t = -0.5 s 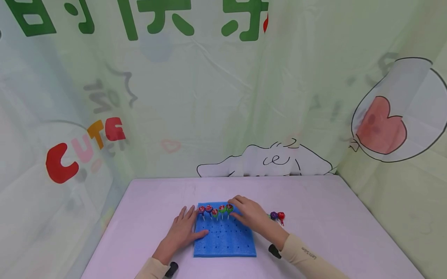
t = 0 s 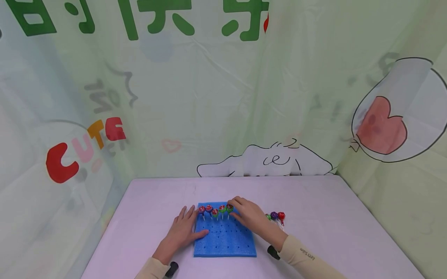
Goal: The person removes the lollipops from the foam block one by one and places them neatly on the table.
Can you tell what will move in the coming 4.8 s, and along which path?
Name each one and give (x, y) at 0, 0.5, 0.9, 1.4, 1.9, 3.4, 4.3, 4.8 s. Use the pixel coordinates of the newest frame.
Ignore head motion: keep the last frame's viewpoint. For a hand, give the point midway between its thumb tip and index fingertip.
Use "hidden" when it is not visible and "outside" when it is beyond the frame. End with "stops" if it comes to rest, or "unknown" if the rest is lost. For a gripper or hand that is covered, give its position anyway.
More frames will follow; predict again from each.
green lollipop: (230, 209) (230, 209) (230, 209) (230, 206) (231, 206) (241, 211) (259, 210) (267, 210)
right hand: (239, 209) (239, 209) (239, 208) (240, 206) (241, 205) (251, 210) (268, 208) (276, 209)

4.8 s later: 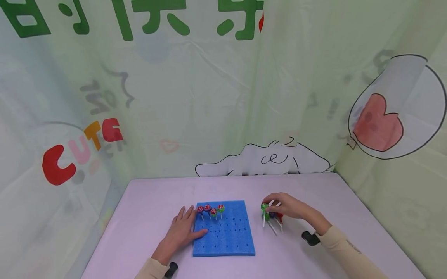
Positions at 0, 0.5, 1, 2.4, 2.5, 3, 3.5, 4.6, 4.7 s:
green lollipop: (265, 208) (273, 208) (281, 209) (289, 215) stops
right hand: (274, 207) (283, 207) (290, 209) (299, 214) (299, 214) (298, 214) (296, 211) (279, 208) (278, 207)

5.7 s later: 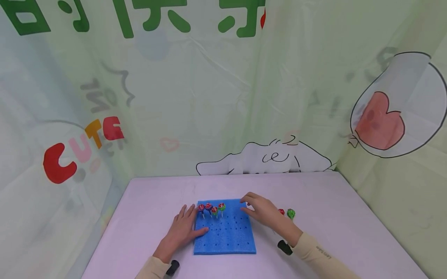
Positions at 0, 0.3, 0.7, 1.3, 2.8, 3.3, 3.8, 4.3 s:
right hand: (251, 207) (244, 207) (237, 207) (231, 207) (232, 207) (233, 204) (235, 209) (238, 211)

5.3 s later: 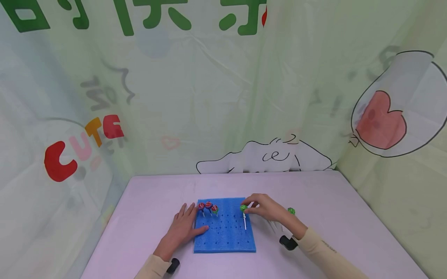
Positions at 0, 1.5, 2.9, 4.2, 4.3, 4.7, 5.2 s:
green lollipop: (244, 209) (262, 205) (275, 205) (290, 206) (292, 206) (297, 208) (299, 213)
right hand: (253, 209) (271, 204) (285, 205) (299, 206) (301, 206) (307, 208) (309, 212)

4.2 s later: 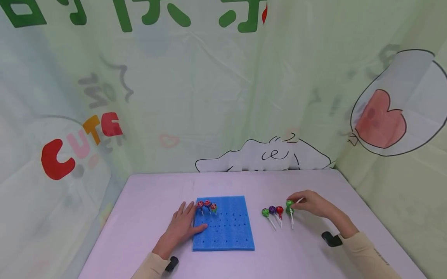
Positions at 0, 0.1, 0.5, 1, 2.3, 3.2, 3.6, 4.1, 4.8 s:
green lollipop: (289, 205) (291, 205) (296, 207) stops
right hand: (298, 204) (300, 205) (306, 207) (308, 211) (307, 207) (297, 204) (288, 204) (278, 204) (264, 205)

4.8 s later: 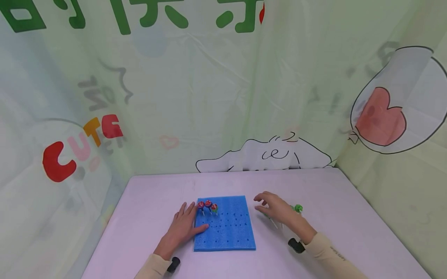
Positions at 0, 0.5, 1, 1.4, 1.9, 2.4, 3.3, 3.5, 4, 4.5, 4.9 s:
green lollipop: (214, 208) (214, 208) (214, 208) (214, 208) (214, 209) (215, 209) (215, 208) (214, 208) (215, 205) (219, 208) (223, 211)
right hand: (265, 204) (254, 205) (239, 206) (229, 208) (225, 208) (224, 209) (224, 208) (224, 207) (225, 204) (229, 205) (233, 208)

